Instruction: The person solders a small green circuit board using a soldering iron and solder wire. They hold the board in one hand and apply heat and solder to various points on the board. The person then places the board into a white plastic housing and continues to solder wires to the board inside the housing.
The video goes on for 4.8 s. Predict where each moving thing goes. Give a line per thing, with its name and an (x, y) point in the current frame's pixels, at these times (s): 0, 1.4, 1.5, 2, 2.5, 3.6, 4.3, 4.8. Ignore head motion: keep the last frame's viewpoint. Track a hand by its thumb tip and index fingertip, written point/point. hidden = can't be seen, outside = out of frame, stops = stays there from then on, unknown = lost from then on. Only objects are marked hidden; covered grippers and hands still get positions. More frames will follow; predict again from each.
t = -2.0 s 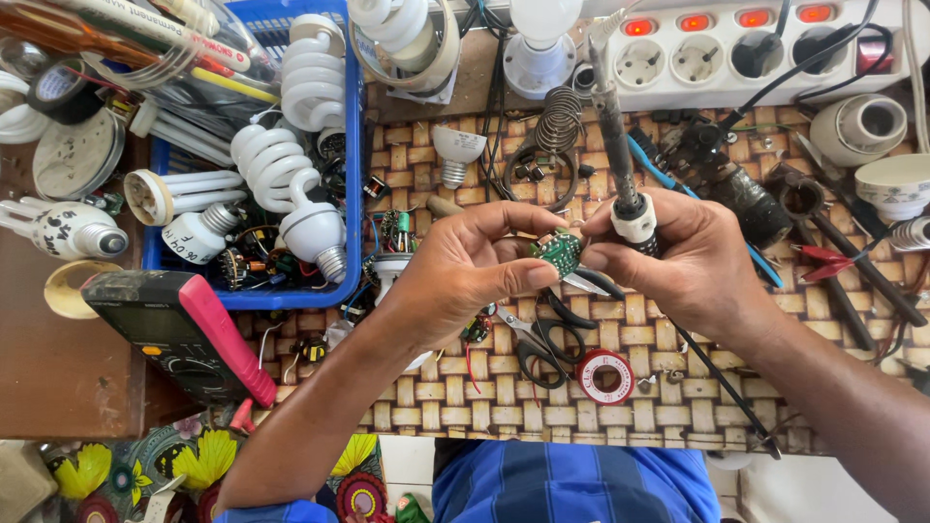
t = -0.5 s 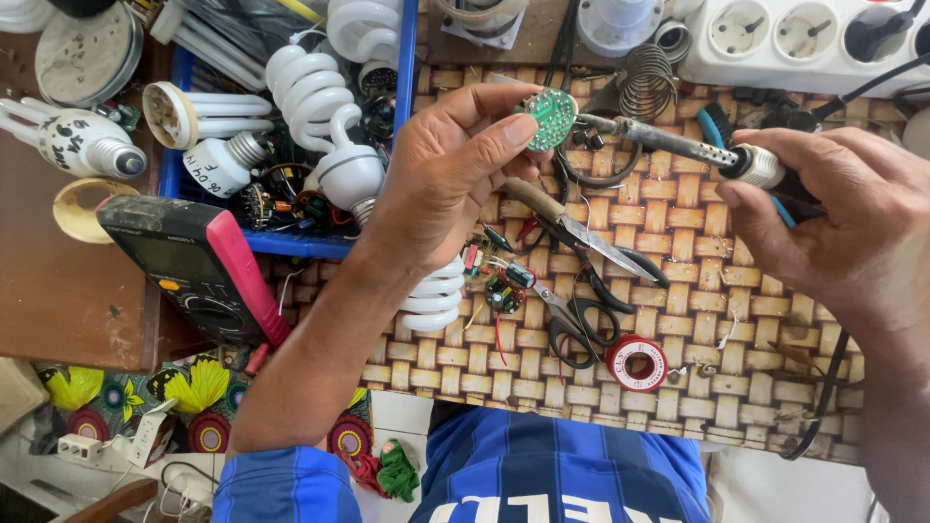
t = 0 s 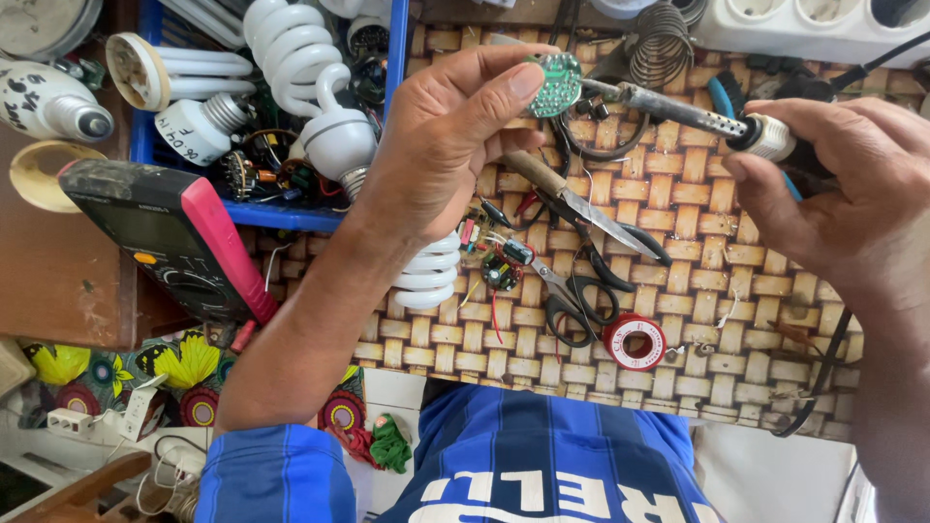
soldering iron with white collar: (759, 135) (737, 139) (738, 139) (732, 141) (733, 143) (744, 137) (735, 140) (751, 134)
left hand: (530, 82)/(552, 61) (542, 86)/(559, 65) (542, 86)/(560, 64) (538, 91)/(557, 67) (538, 91)/(555, 73) (538, 88)/(555, 55) (537, 92)/(549, 55) (532, 81)/(552, 40)
right hand: (727, 157)/(758, 114) (707, 158)/(741, 114) (705, 161)/(743, 114) (703, 161)/(736, 117) (703, 163)/(738, 121) (713, 152)/(750, 116) (707, 151)/(742, 121) (724, 157)/(759, 110)

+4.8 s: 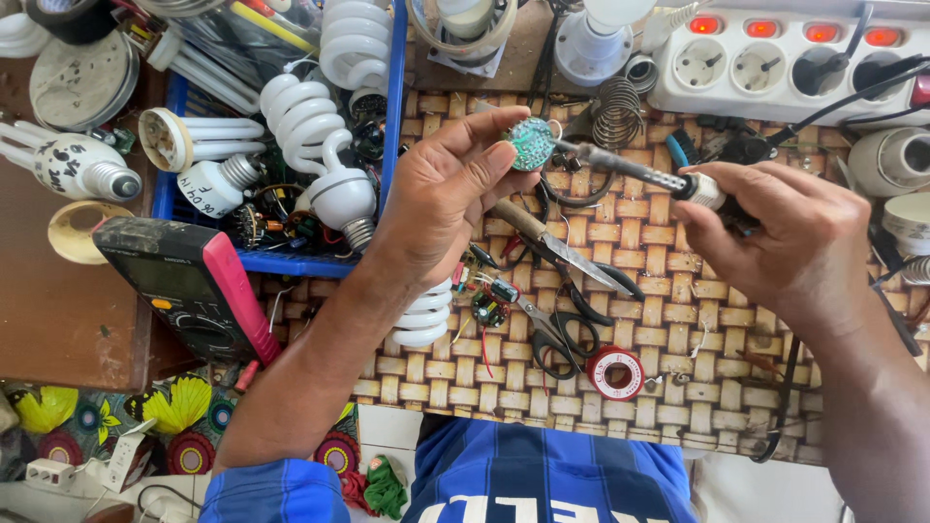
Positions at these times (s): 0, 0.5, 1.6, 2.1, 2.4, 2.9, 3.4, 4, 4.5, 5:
small round green circuit board: (530, 144) (520, 132) (511, 132) (508, 139) (507, 136) (516, 141) (522, 147) stops
left hand: (509, 150)/(525, 116) (494, 141)/(519, 111) (517, 166)/(503, 108) (521, 171)/(489, 124) (524, 169)/(512, 102) (528, 176)/(516, 109) (531, 181)/(519, 116) (538, 187)/(520, 113) (496, 144)/(519, 116) (499, 146)/(519, 123)

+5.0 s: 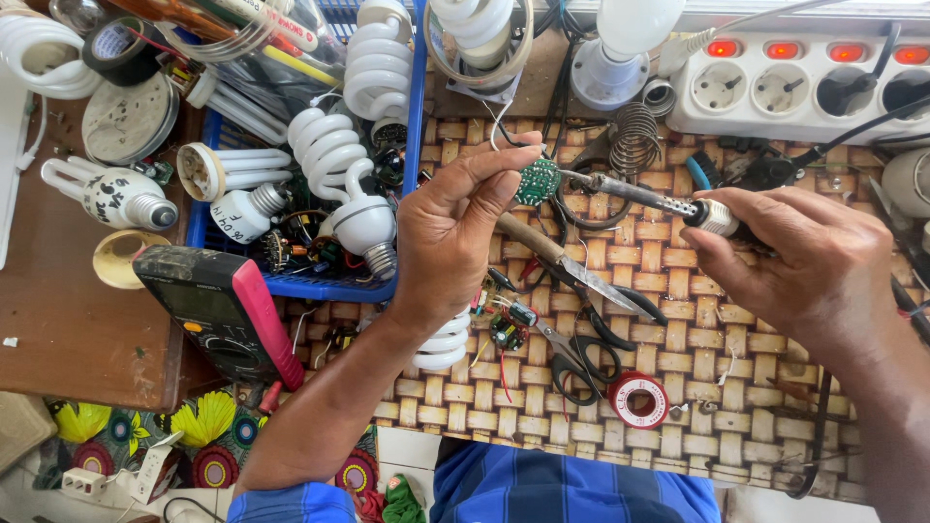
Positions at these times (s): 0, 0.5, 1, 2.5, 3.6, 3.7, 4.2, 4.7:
soldering iron with white collar: (709, 215) (708, 216) (708, 216) (722, 218) (728, 214) (730, 213) stops
left hand: (515, 178)/(534, 156) (515, 176)/(532, 157) (512, 177)/(532, 159) (510, 172)/(530, 148) (554, 214)/(544, 159) (561, 223)/(544, 145) (551, 213)/(534, 160) (548, 205)/(537, 154)
right hand: (688, 234)/(715, 200) (687, 232)/(715, 203) (687, 236)/(715, 202) (701, 237)/(723, 203) (700, 236)/(728, 195) (701, 234)/(732, 193) (708, 227)/(729, 192) (711, 225)/(729, 191)

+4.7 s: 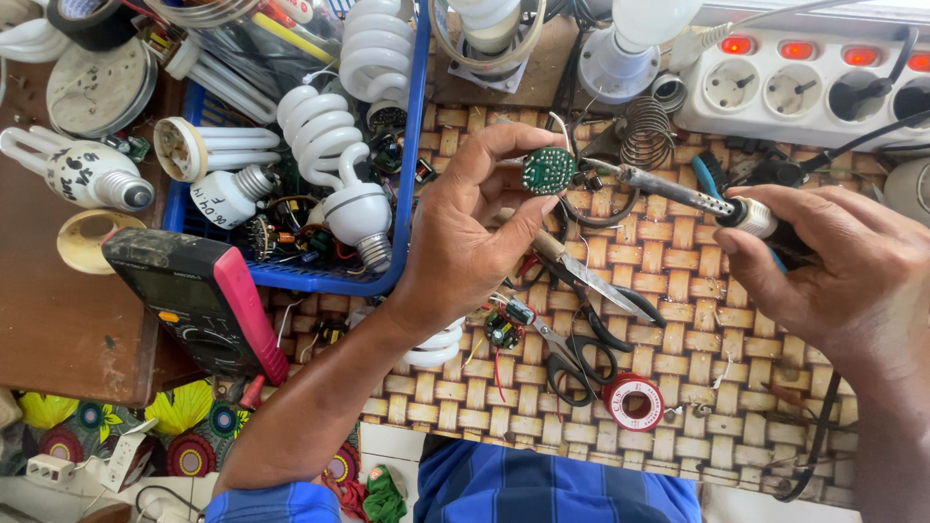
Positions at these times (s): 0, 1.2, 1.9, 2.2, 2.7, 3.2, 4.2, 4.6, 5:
left hand: (555, 201)/(548, 146) (532, 184)/(552, 122) (534, 187)/(534, 112) (530, 186)/(525, 135) (537, 192)/(533, 146) (538, 193)/(536, 144) (539, 191)/(537, 142) (539, 192)/(536, 132) (540, 193)/(538, 140)

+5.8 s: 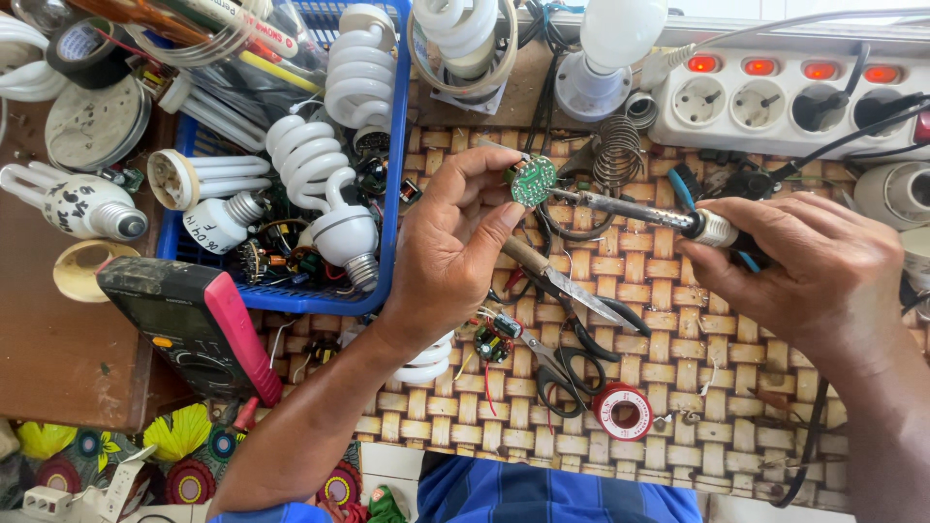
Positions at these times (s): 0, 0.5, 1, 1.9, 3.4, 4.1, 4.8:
small round green circuit board: (533, 182) (529, 173) (527, 179) (528, 182) (535, 185) (591, 255) (597, 283)
soldering iron with white collar: (709, 228) (714, 233) (718, 227) (713, 229) (721, 226) (696, 251) (693, 256)
left hand: (517, 209)/(513, 160) (515, 203)/(509, 157) (512, 207)/(514, 157) (519, 211)/(519, 155) (525, 217)/(527, 162) (572, 283)/(586, 229) (587, 315)/(607, 258)
right hand: (682, 236)/(716, 213) (686, 248)/(717, 215) (685, 239)/(719, 210) (682, 239)/(716, 210) (692, 240)/(720, 202) (657, 279)/(656, 249) (654, 287)/(659, 289)

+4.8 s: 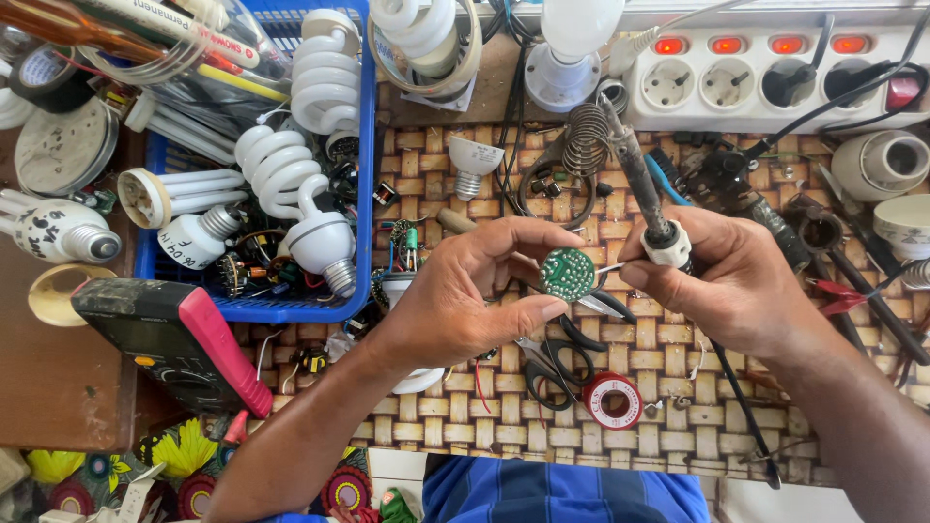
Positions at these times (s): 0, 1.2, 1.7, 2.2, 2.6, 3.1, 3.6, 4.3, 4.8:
small round green circuit board: (567, 273) (490, 194) stops
soldering iron with white collar: (664, 240) (684, 216) (674, 224) (673, 224) (673, 226) (670, 223) (669, 223) (673, 223) (680, 225)
left hand: (559, 307)/(576, 248) (502, 226)/(482, 170) (508, 225)/(483, 175) (503, 222)/(481, 172) (504, 222)/(480, 176) (507, 227)/(482, 177) stops
right hand: (628, 273)/(634, 275) (655, 239)/(677, 186) (646, 238)/(665, 199) (645, 239)/(668, 200) (646, 241)/(668, 202) (640, 239)/(662, 197) (640, 237)/(667, 205) (643, 231)/(667, 206) (644, 234)/(672, 200)

